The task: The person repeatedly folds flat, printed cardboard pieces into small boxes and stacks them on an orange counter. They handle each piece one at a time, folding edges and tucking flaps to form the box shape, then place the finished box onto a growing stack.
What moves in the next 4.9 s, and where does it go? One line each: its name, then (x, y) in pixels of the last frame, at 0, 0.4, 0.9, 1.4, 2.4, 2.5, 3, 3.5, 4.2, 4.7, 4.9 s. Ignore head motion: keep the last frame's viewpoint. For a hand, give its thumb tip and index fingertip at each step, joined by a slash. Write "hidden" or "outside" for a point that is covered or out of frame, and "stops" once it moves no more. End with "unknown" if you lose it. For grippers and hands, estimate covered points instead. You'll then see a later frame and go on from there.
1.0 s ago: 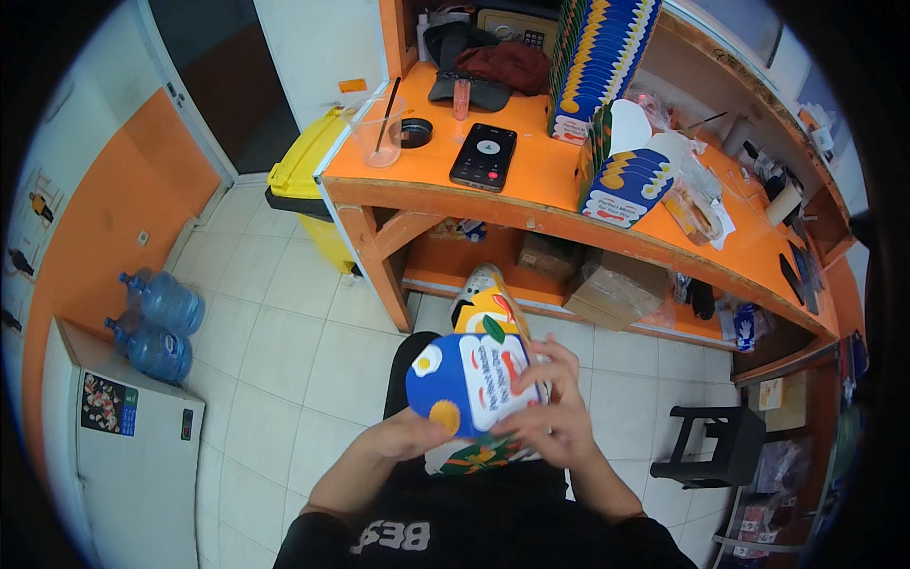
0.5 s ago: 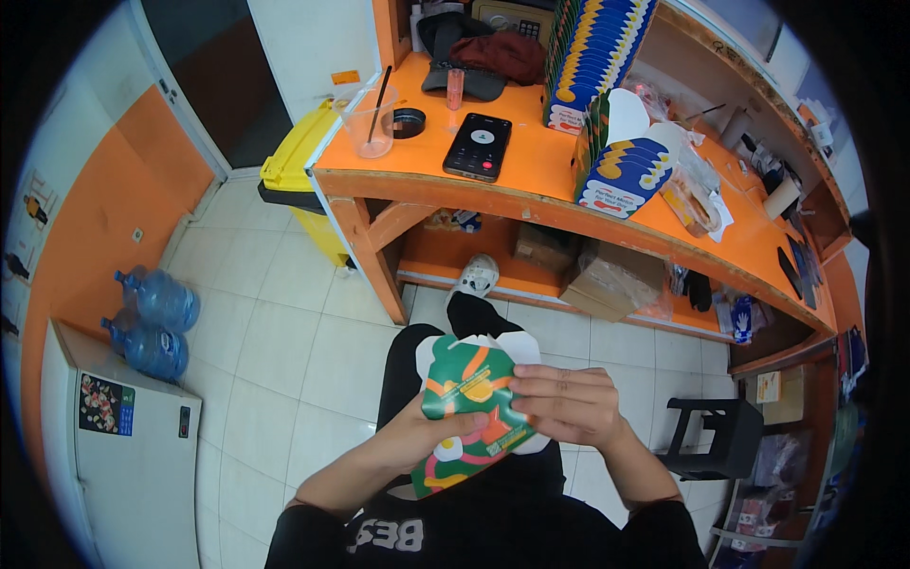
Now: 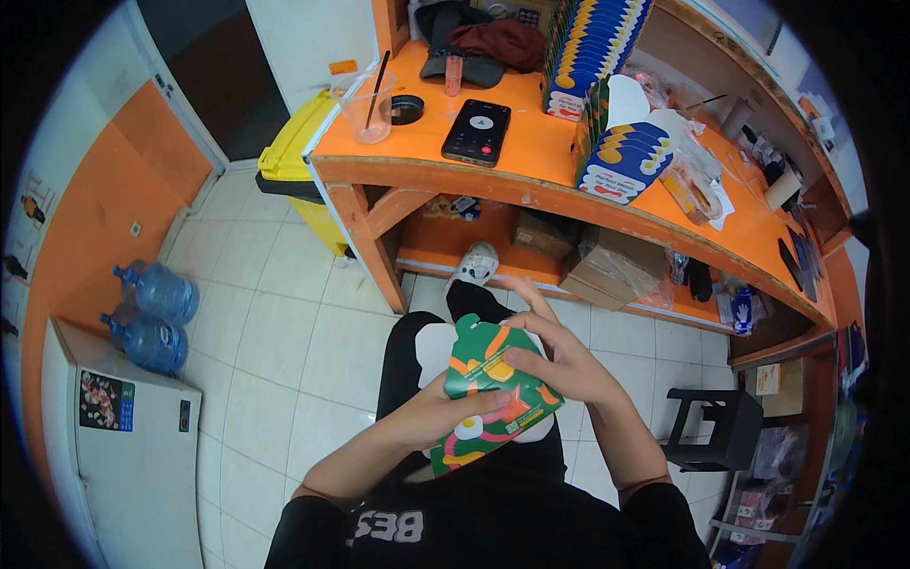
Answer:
colorful printed cardboard box: (495, 394) (499, 366) (498, 351) (461, 326) (519, 310) (519, 315) (481, 381) (457, 409) (465, 441) (470, 433) (461, 357)
left hand: (498, 396)/(508, 369) (459, 392)/(477, 366) (462, 393)/(471, 353) (455, 340)/(479, 319) (474, 377)/(479, 338) (471, 375)/(477, 336) (477, 365)/(441, 348) (466, 422)/(466, 399) (437, 455)/(446, 439) (438, 416)/(462, 407) (448, 366)/(466, 351)
right hand: (517, 359)/(501, 340) (519, 358)/(515, 309) (524, 395)/(517, 387) (504, 354)/(521, 359) (555, 296)/(570, 272) (537, 316)/(557, 283) (500, 370)/(486, 352) (499, 410)/(489, 396) (490, 415)/(478, 400) (483, 417)/(473, 411) (489, 380)/(494, 377)

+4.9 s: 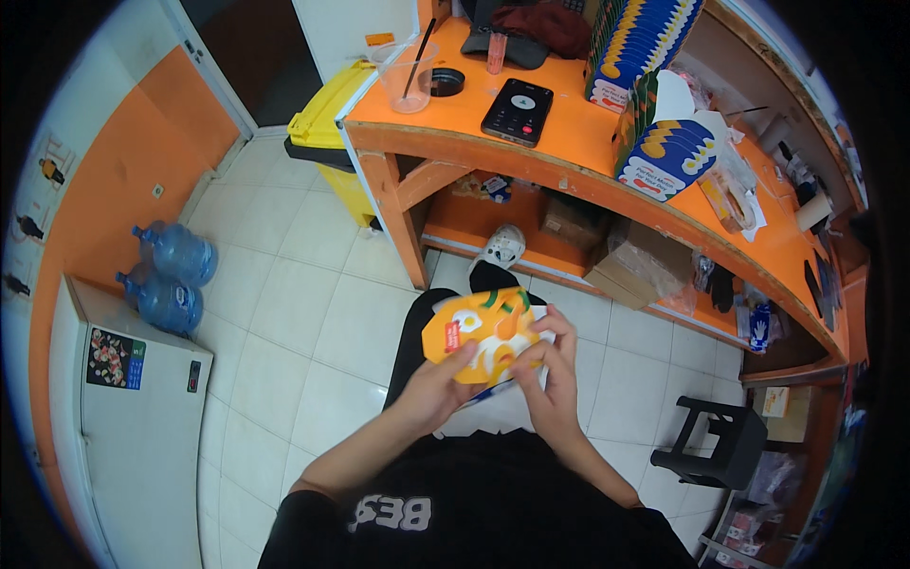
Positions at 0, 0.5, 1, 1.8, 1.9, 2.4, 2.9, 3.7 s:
colorful printed cardboard box: (483, 339) (494, 308) (538, 326) (670, 95) (669, 99) (673, 118) stops
flat white-backed cardboard piece: (495, 410) (495, 410) (495, 410) (495, 410) (495, 410) (495, 410) (495, 410) (510, 350)
left hand: (470, 346)/(489, 333) (489, 311)/(503, 303) (563, 343)/(559, 308) (638, 68)/(627, 69) (640, 57)/(635, 59) (640, 67)/(634, 62) (574, 177)/(551, 127) (496, 420)/(501, 354)
right hand: (511, 365)/(516, 363) (520, 320)/(537, 326) (547, 368)/(557, 260) (693, 104)/(682, 76) (700, 80)/(679, 78) (705, 125)/(718, 120) (695, 233)/(695, 235) (565, 350)/(564, 345)

